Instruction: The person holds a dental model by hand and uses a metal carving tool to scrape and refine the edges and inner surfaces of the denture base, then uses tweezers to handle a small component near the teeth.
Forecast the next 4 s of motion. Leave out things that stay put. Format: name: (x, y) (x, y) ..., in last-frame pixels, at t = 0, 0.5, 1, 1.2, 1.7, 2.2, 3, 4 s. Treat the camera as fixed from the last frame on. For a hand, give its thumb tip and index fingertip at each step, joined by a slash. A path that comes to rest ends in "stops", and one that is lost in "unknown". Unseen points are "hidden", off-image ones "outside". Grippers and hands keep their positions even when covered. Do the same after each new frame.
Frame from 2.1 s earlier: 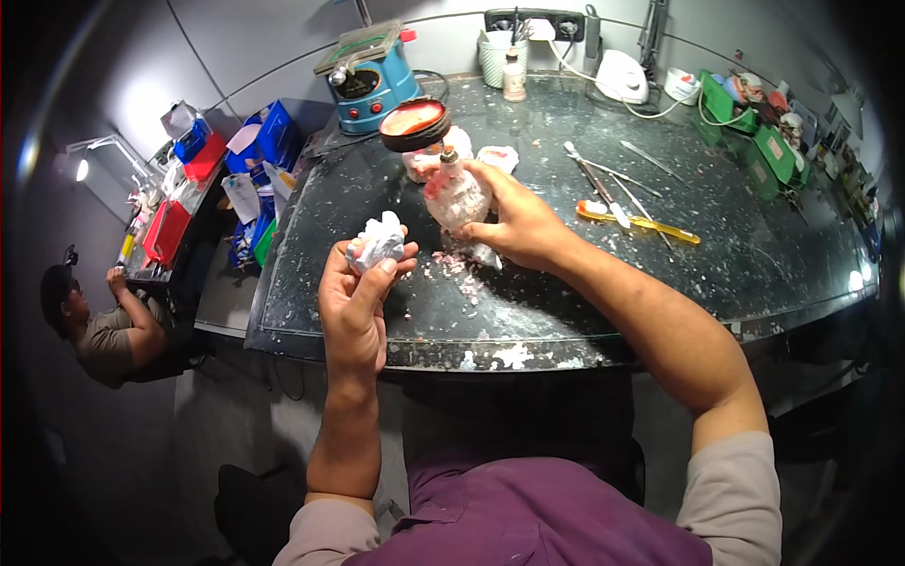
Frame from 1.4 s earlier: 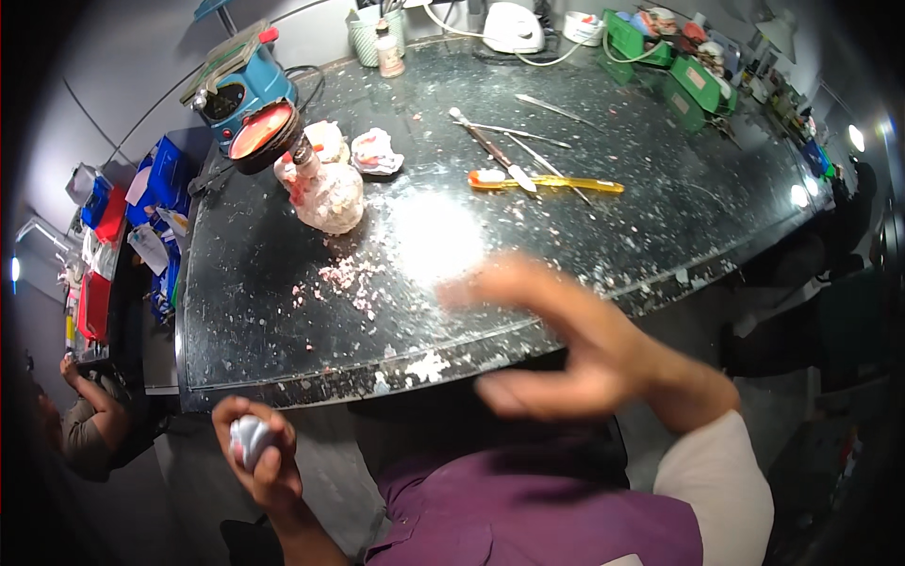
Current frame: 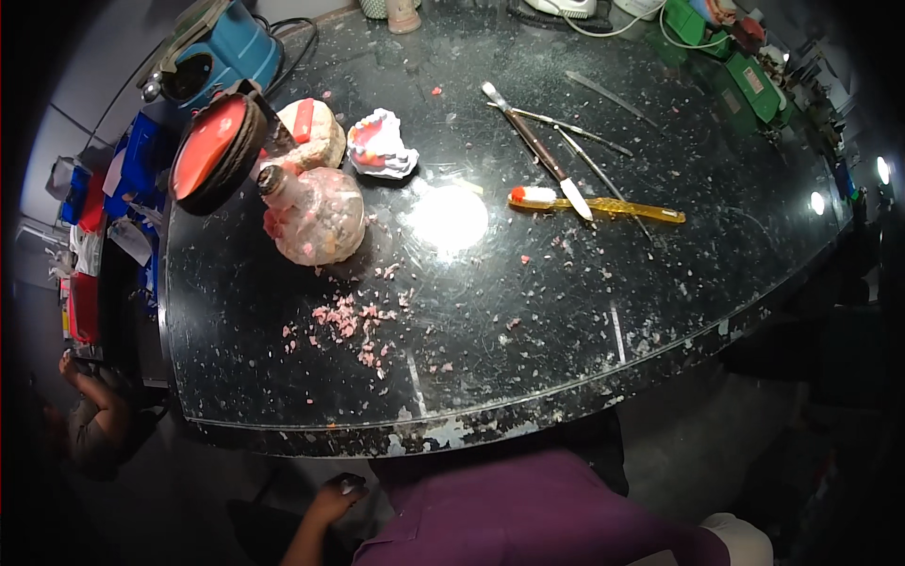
white dental model with pink wax denture: (349, 488) (292, 490) (457, 232) (444, 287) (456, 246) (443, 242) (465, 234) (443, 300)
metal carving tool with small rounded tip: (563, 125) (563, 125) (563, 125) (602, 137) (602, 53) (618, 11) (607, 22) (645, 162)
left hand: (365, 488)/(360, 483) (314, 535)/(325, 451) (501, 271)/(464, 176) (460, 249)/(475, 237) (386, 203)/(467, 199) (354, 208)/(448, 185) (399, 222)/(474, 202) (491, 311)/(495, 244)
right hand: (567, 468)/(568, 468) (651, 450)/(646, 458) (579, 159)/(601, 153) (597, 146)/(616, 149) (598, 57)/(599, 58) (606, 17)/(574, 38) (590, 25)/(567, 55) (569, 130)/(564, 80)

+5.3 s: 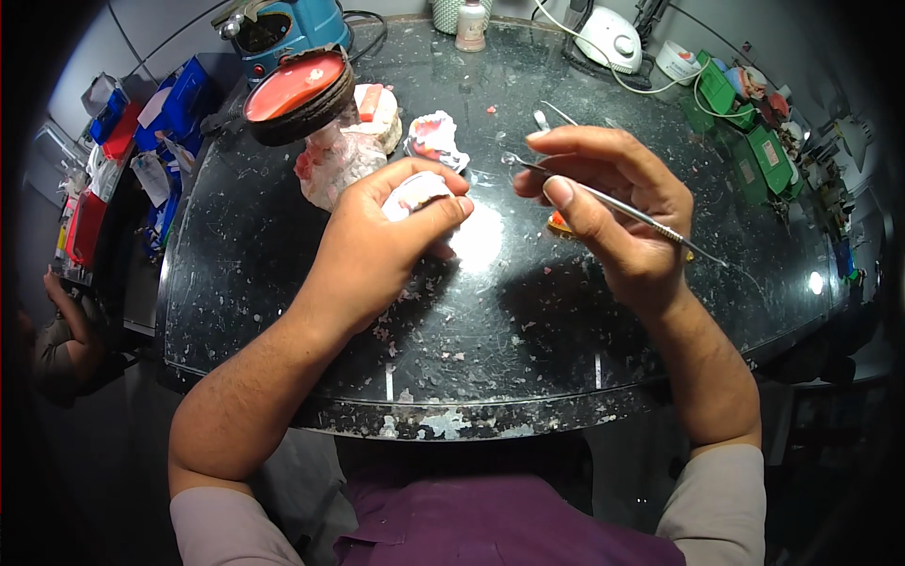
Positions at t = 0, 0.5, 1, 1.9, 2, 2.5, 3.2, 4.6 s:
white dental model with pink wax denture: (417, 197) (428, 213) (436, 228) (438, 232) (437, 237) stops
metal carving tool with small rounded tip: (619, 208) (590, 277) (601, 295) (603, 309) (601, 316) (597, 313) (594, 307) (596, 305)
left hand: (463, 201)/(462, 189) (479, 230)/(474, 168) (491, 255)/(486, 186) (518, 258)/(484, 186) (521, 265)/(485, 189) (515, 262)/(485, 196) (497, 254)/(485, 197) (471, 255)/(484, 203)
right hand: (549, 191)/(539, 148) (510, 256)/(504, 221) (516, 265)/(528, 245) (532, 268)/(544, 258) (521, 272)/(534, 256) (506, 270)/(522, 251) (509, 271)/(511, 247) (511, 271)/(507, 250)

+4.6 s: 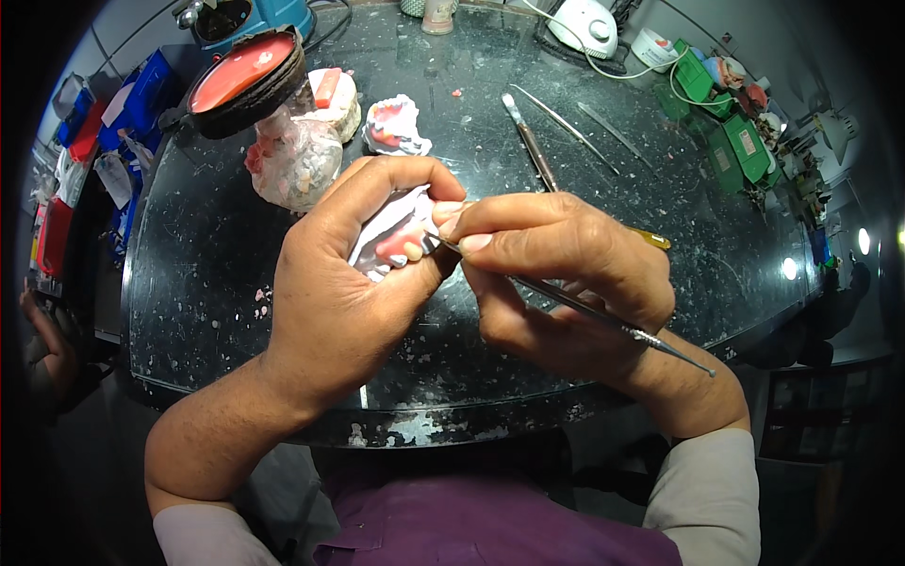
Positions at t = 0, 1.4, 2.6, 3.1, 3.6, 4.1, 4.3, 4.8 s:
white dental model with pink wax denture: (396, 233) (396, 236) (434, 267) (408, 232) (402, 235) stops
metal carving tool with small rounded tip: (574, 303) (570, 298) (578, 252) (592, 289) (579, 297) (574, 301) stops
left hand: (435, 249)/(447, 191) (414, 250)/(439, 199) (473, 274)/(478, 165) (432, 237)/(447, 191) (425, 244)/(446, 193) (428, 246)/(448, 199) stops
right hand: (478, 266)/(473, 245) (471, 269)/(469, 249) (499, 201)/(495, 186) (474, 264)/(486, 234) (473, 266)/(467, 243) (463, 266)/(457, 247) stops

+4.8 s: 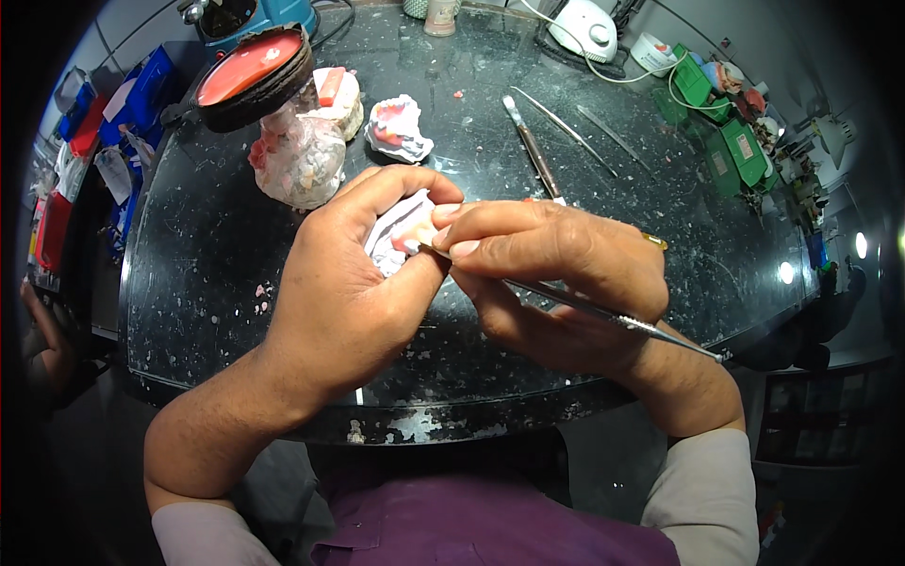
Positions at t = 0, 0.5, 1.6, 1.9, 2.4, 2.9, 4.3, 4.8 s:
metal carving tool with small rounded tip: (571, 299) (573, 295) (581, 290) (598, 286) (577, 302) (576, 298) stops
right hand: (465, 270)/(458, 247) (466, 269)/(468, 252) (471, 266)/(482, 242) (482, 263)/(497, 244) (475, 266)/(480, 248) (469, 268)/(474, 247) (469, 271)/(463, 242) (467, 273)/(461, 244)

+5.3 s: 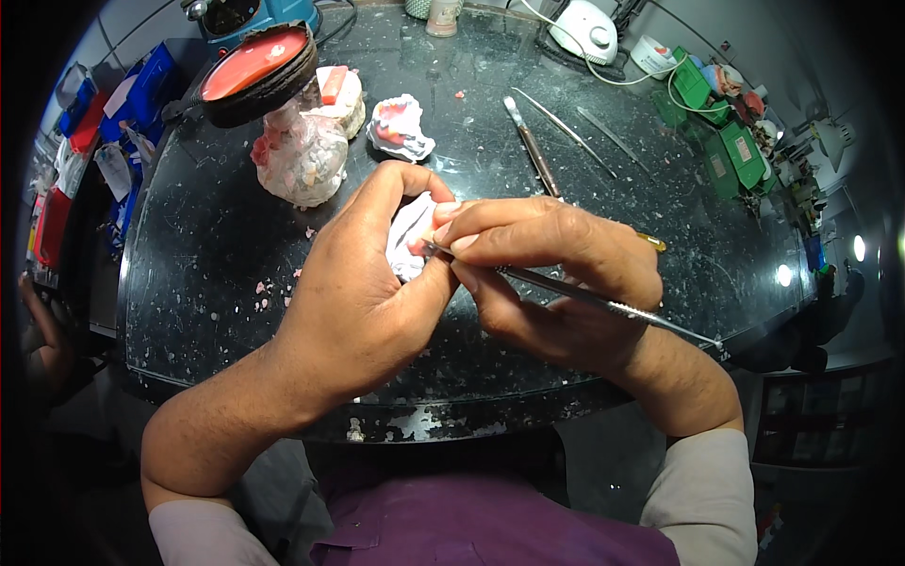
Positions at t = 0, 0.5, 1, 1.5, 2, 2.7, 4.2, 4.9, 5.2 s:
metal carving tool with small rounded tip: (571, 291) (572, 292) (566, 296) (560, 295) (558, 294) (555, 294) (561, 279) (679, 254) (657, 77)
left hand: (440, 246)/(447, 202) (435, 250)/(445, 203) (436, 255)/(445, 211) (432, 262)/(436, 224) (427, 262)/(441, 233) (426, 259)/(442, 236) (430, 258)/(441, 236) (440, 260)/(447, 209) (461, 237)/(456, 185)
right hand: (470, 268)/(464, 240) (466, 273)/(460, 246) (462, 277)/(454, 250) (452, 278)/(455, 248) (459, 277)/(454, 253) (460, 275)/(449, 251) (454, 274)/(451, 241) (580, 207)/(517, 172) (567, 126)/(541, 98)

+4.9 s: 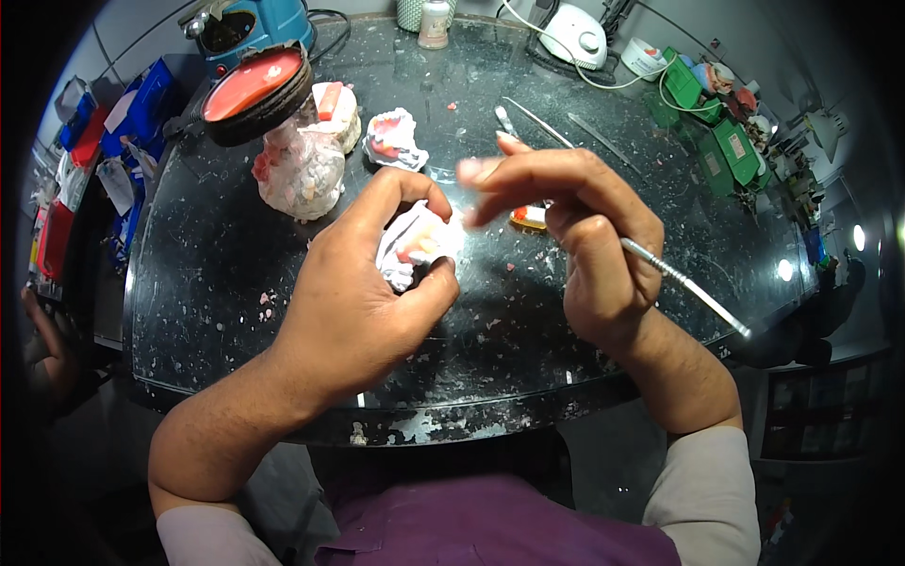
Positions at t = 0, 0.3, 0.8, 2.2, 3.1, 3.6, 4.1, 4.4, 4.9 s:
white dental model with pink wax denture: (414, 245) (409, 241) (425, 241) (423, 263) (423, 269) (412, 254) (415, 255) (405, 248) (406, 247)
metal carving tool with small rounded tip: (643, 255) (614, 90) (607, 122) (548, 98) stops
pointed metal wax carver: (549, 130) (549, 130) (549, 130) (549, 130) (611, 73) (597, 258) (541, 302) (549, 287) (552, 288)
left hand: (437, 268)/(442, 219) (455, 247)/(449, 196) (386, 173)/(467, 208) (473, 282)/(463, 227) (470, 285)/(472, 224) (458, 267)/(433, 204) (462, 281)/(437, 220) (454, 271)/(427, 227) (447, 268)/(424, 230)
right hand: (569, 213)/(505, 183) (554, 135)/(528, 109) (597, 124)/(596, 120) (573, 125)/(579, 117) (611, 89)/(612, 86) (537, 231)/(511, 176) (457, 285)/(466, 257) (445, 275)/(448, 243) (449, 273)/(452, 243)

